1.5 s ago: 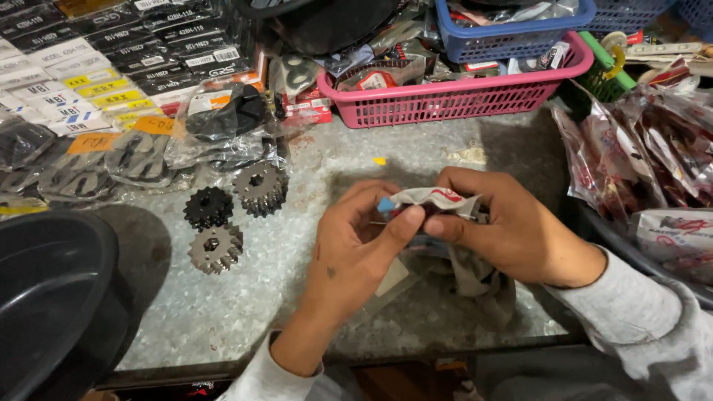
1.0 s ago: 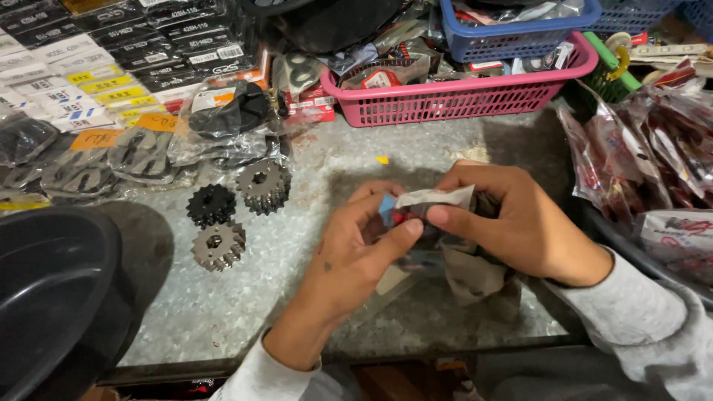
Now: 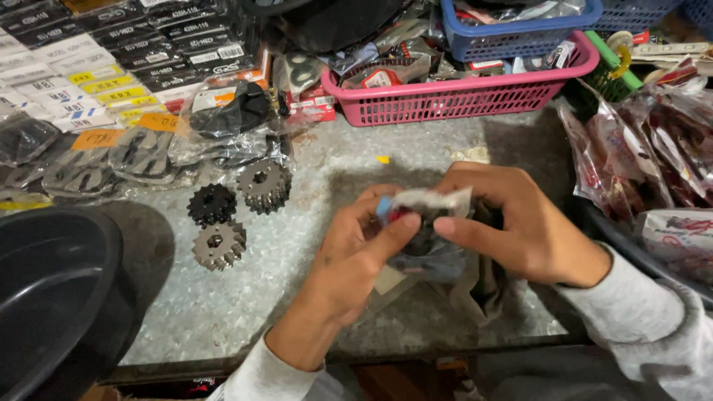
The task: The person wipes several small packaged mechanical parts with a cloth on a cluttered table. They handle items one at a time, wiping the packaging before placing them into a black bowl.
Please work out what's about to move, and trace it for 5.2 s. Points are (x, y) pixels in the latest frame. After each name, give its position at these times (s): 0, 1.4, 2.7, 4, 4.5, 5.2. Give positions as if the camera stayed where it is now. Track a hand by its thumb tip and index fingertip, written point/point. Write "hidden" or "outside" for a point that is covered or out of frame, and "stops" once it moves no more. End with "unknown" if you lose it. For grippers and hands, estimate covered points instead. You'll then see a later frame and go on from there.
blue-printed plastic packet of black rings: (429, 232) (438, 242) (443, 221) (441, 190) (439, 206) (433, 232)
grey-brown wiping cloth: (477, 278) (480, 296) (472, 298) (455, 294) (456, 295) (455, 304)
left hand: (410, 227)/(411, 194) (424, 251)/(403, 232) (430, 235)/(388, 200) (419, 222)/(400, 218) (409, 230)/(401, 222) (424, 244)/(417, 221)
right hand: (445, 229)/(435, 218) (449, 225)/(434, 201) (459, 207)/(447, 212) (456, 184)/(451, 181) (447, 206)/(447, 189) (447, 244)/(450, 222)

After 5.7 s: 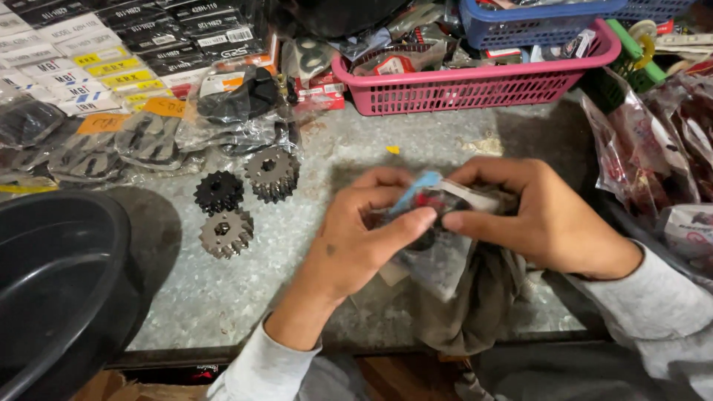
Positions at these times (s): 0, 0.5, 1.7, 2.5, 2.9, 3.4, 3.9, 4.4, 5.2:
blue-printed plastic packet of black rings: (435, 232) (436, 213) (437, 193) (448, 223) (460, 213) (421, 195) (425, 185) (437, 179) (413, 178)
grey-brown wiping cloth: (470, 292) (467, 296) (455, 291) (457, 309) (456, 304) (458, 293) (458, 288) (470, 285) (457, 277)
left hand: (426, 219)/(432, 214) (417, 210)/(426, 205) (414, 204)/(412, 189) (441, 225)/(436, 211) (443, 220)/(456, 217) (409, 208)/(417, 194) (415, 202)/(406, 166) (421, 198)/(423, 194) (392, 185)/(393, 208)
right hand: (453, 226)/(444, 200) (444, 235)/(431, 200) (434, 219)/(420, 194) (442, 253)/(424, 224) (454, 262)/(438, 212) (453, 230)/(437, 201) (441, 226)/(437, 213) (457, 217)/(454, 195) (434, 223)/(436, 169)

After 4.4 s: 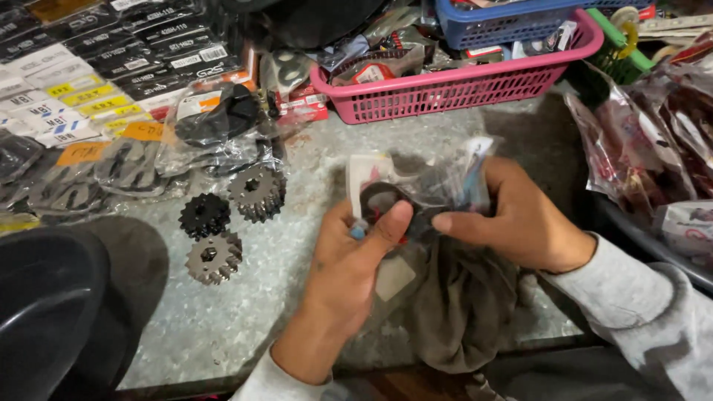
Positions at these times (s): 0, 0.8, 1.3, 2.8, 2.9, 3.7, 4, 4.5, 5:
blue-printed plastic packet of black rings: (421, 194) (393, 198) (397, 225) (372, 222) (384, 235) (364, 221) (323, 200) (372, 246) (322, 192)
grey-brown wiping cloth: (463, 303) (447, 301) (452, 289) (433, 245) (431, 286) (426, 290) (410, 296) (435, 318) (418, 278)
left hand: (404, 217)/(407, 211) (372, 206)/(375, 231) (379, 230)/(397, 204) (373, 213)/(379, 190) (364, 199)/(387, 189) (316, 185)/(381, 159) (267, 180)/(331, 141) (339, 196)/(382, 167) (285, 186)/(339, 156)
right hand: (445, 232)/(441, 208) (419, 243)/(416, 188) (425, 263)/(421, 190) (454, 189)/(425, 133) (397, 216)/(375, 160) (379, 214)/(380, 125) (367, 256)/(366, 170) (364, 250)/(356, 156) (390, 239)/(350, 202)

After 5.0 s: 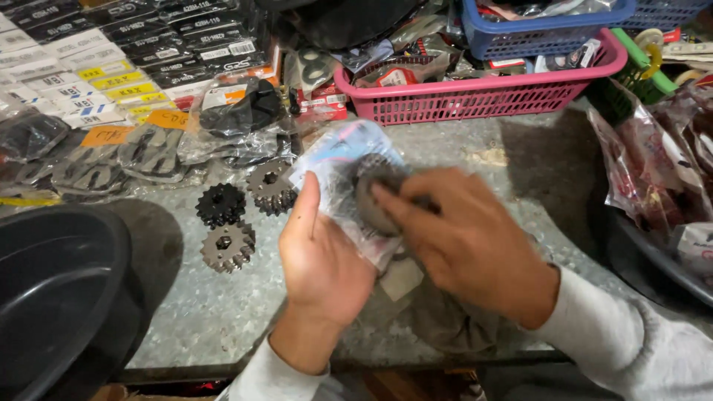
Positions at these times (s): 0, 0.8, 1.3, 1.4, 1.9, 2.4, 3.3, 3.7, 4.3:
blue-printed plastic packet of black rings: (348, 184) (366, 197) (341, 173) (376, 168) (364, 198) (387, 215) (395, 161) (384, 207) (385, 146)
grey-brown wiping cloth: (435, 273) (439, 274) (415, 229) (416, 228) (409, 234) (446, 298) (441, 256) (407, 212) (366, 223)
left hand: (312, 175)/(366, 150) (342, 189)/(380, 165) (310, 179)/(362, 149) (341, 185)/(373, 176) (326, 178)/(388, 157) (371, 194)/(401, 165) (346, 189)/(385, 144) (339, 188)/(387, 165) (298, 172)/(346, 150)
right hand: (409, 234)/(373, 195) (391, 237)/(417, 139) (359, 317)/(369, 199) (354, 321)/(360, 206) (392, 266)/(400, 153) (393, 257)/(395, 148) (419, 225)/(435, 179) (375, 241)/(386, 137) (361, 297)/(348, 199)

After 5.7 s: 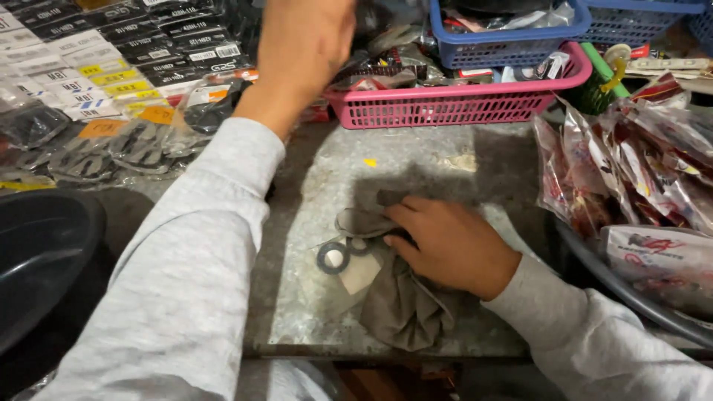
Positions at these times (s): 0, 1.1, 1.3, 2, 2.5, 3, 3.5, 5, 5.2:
grey-brown wiping cloth: (403, 290) (418, 240) (421, 225) (438, 192) (443, 183) (346, 175) (317, 165) (329, 247) (339, 241)
clear packet of seals with red label: (343, 270) hidden hidden (348, 277) (308, 171) (291, 238) (293, 241) (341, 237) (321, 283)
left hand: (354, 23)/outside (353, 298)/(375, 249) (347, 261)/(364, 237) (361, 243)/(352, 220) (252, 144)/(256, 126) (244, 142)/(328, 120) (242, 153)/(315, 125) (313, 175)/(393, 153) (311, 182)/(377, 150)
right hand: (395, 240)/(389, 215) (461, 158)/(441, 164) (480, 147)/(457, 141) (492, 135)/(480, 138) (473, 141)/(464, 132) (344, 254)/(324, 221) (312, 305)/(299, 206) (330, 323)/(310, 311) (347, 264)/(329, 213)

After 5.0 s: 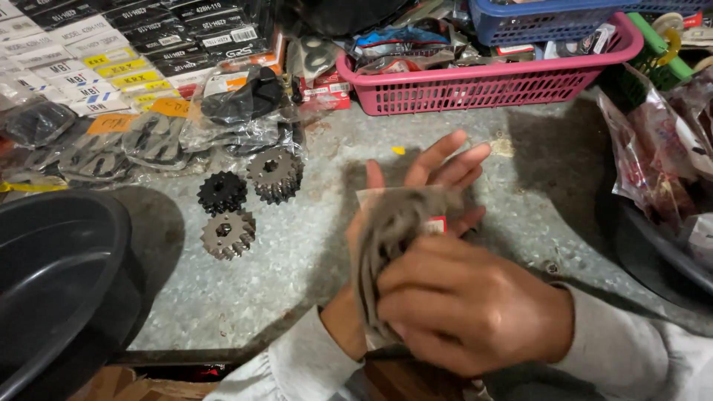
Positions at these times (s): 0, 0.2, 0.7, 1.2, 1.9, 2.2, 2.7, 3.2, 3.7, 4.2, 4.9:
grey-brown wiping cloth: (396, 239) (404, 234) (404, 245) (420, 227) (406, 243) (396, 240) (394, 239) (403, 244) (399, 235) (423, 255) (506, 179)
clear packet of seals with red label: (401, 228) (382, 278) (368, 220) (355, 232) (369, 249) (349, 211) (357, 207) (365, 203) (338, 205) (365, 180) (405, 144)
left hand: (367, 161)/(455, 134) (364, 168)/(438, 132) (336, 150)/(415, 111) (303, 139)/(372, 98) (351, 157)/(425, 117) (335, 155)/(416, 113) (329, 155)/(403, 110) (363, 163)/(445, 125) (309, 154)/(379, 112) (382, 155)/(395, 130) (367, 150)/(383, 138)
right hand: (402, 323)/(382, 311) (412, 257)/(394, 202) (395, 323)/(384, 302) (412, 252)/(404, 227) (401, 279)/(379, 212) (401, 318)/(369, 292) (385, 300)/(366, 243) (388, 302)/(384, 193) (380, 374)/(353, 276) (429, 241)/(413, 192) (555, 134)/(537, 100)

